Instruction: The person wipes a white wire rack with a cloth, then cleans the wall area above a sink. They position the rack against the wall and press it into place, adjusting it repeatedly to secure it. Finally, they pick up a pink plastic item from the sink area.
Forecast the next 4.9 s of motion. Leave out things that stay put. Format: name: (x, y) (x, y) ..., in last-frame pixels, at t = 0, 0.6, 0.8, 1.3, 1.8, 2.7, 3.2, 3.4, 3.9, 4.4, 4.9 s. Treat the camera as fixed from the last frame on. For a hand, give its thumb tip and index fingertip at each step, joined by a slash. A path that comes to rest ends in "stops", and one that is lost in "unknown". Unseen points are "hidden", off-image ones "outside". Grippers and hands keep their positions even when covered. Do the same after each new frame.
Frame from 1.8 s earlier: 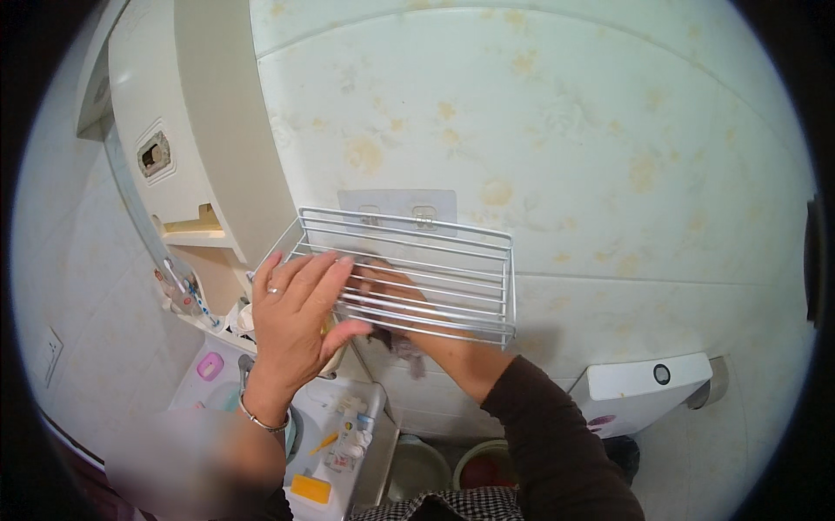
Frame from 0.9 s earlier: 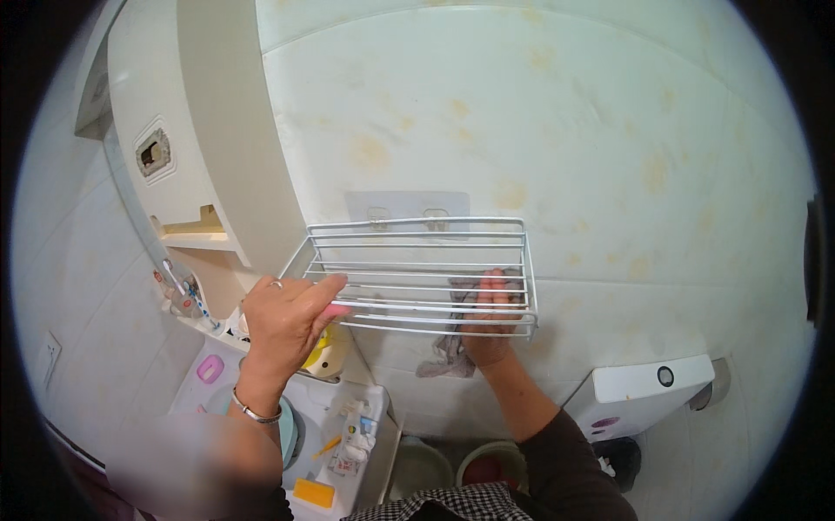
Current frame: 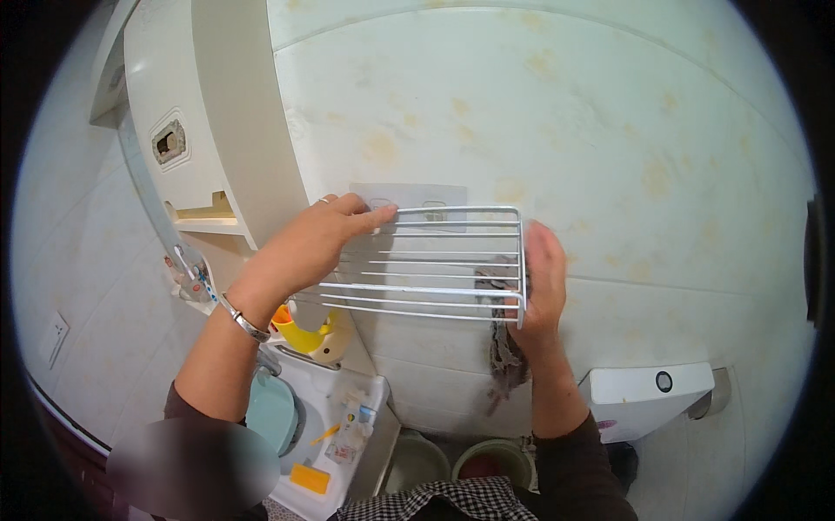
white wire rack: (412, 262) (412, 275) (395, 281) stops
gray cleaning cloth: (502, 333) (495, 336) (504, 344) (416, 429) (355, 326) (536, 358) (518, 352) (521, 337) (526, 409) (470, 456) (465, 483)
left hand: (335, 234)/(392, 210) (331, 230)/(390, 213) (325, 216)/(360, 179) (284, 280)/(284, 254) (280, 273)/(280, 263) (290, 264)/(290, 257) (279, 264)/(279, 260) (274, 257)/(273, 244) (255, 442)/(247, 430) (318, 468)/(280, 479) (314, 476)/(284, 477)
right hand: (527, 280)/(531, 237) (509, 281)/(512, 243) (528, 305)/(537, 274) (422, 376)/(410, 355) (322, 280)/(333, 269) (550, 301)/(560, 302) (557, 289)/(538, 286) (551, 272)/(540, 292) (552, 368)/(541, 367) (479, 430)/(478, 431) (470, 464)/(457, 474)

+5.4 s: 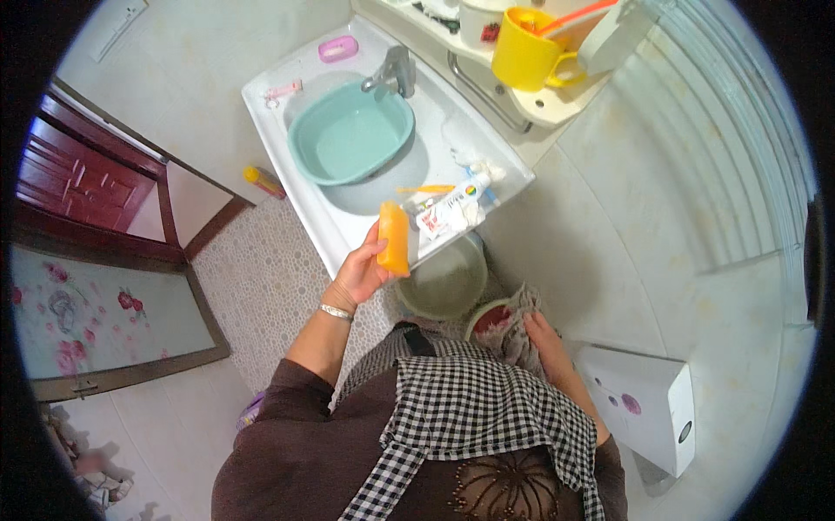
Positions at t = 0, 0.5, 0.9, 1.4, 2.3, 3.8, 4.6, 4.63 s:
gray cleaning cloth: (514, 330) (512, 327) (415, 250) (373, 233) hidden (382, 249) stops
orange rectangular scrub brush: (393, 238) (364, 243) (378, 237) (365, 242) stops
pink soap dish with soap: (338, 49) hidden hidden hidden (296, 48) (467, 374) (502, 414) (502, 415)
left hand: (381, 240)/(389, 214) (373, 254)/(339, 220) (378, 260)/(369, 212) (288, 186)/(294, 167) (264, 110)/(272, 106) (461, 374)/(487, 315) (493, 422)/(537, 367) (491, 425)/(538, 366)
right hand: (528, 314)/(523, 311) (523, 302)/(508, 300) (408, 245)/(414, 241) (350, 243)/(356, 221) (288, 65)/(290, 59) (436, 404)/(449, 403) (465, 434)/(472, 443) (465, 435)/(473, 444)

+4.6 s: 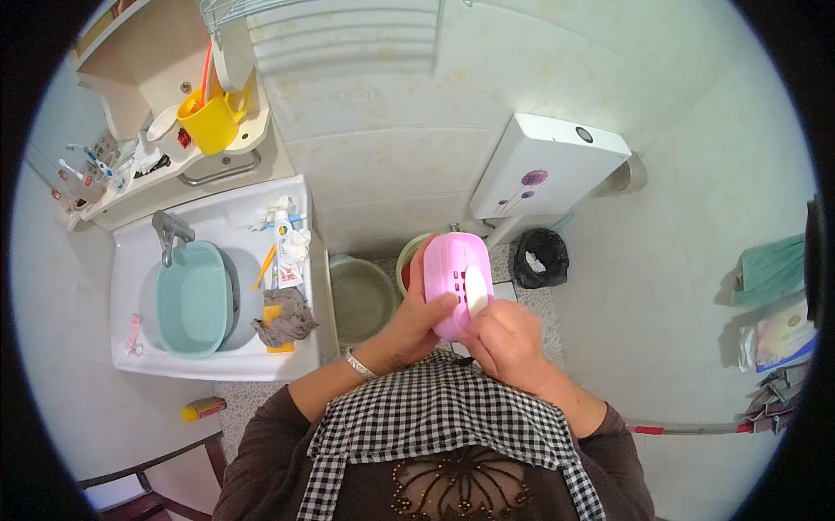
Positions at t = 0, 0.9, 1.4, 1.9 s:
left hand: (453, 293)/(440, 239) (418, 289)/(425, 247) (416, 295)/(423, 259) (428, 282)/(427, 249)
right hand: (464, 333)/(475, 328) (433, 263)/(427, 252) (435, 268)/(417, 265) (436, 256)/(429, 249)

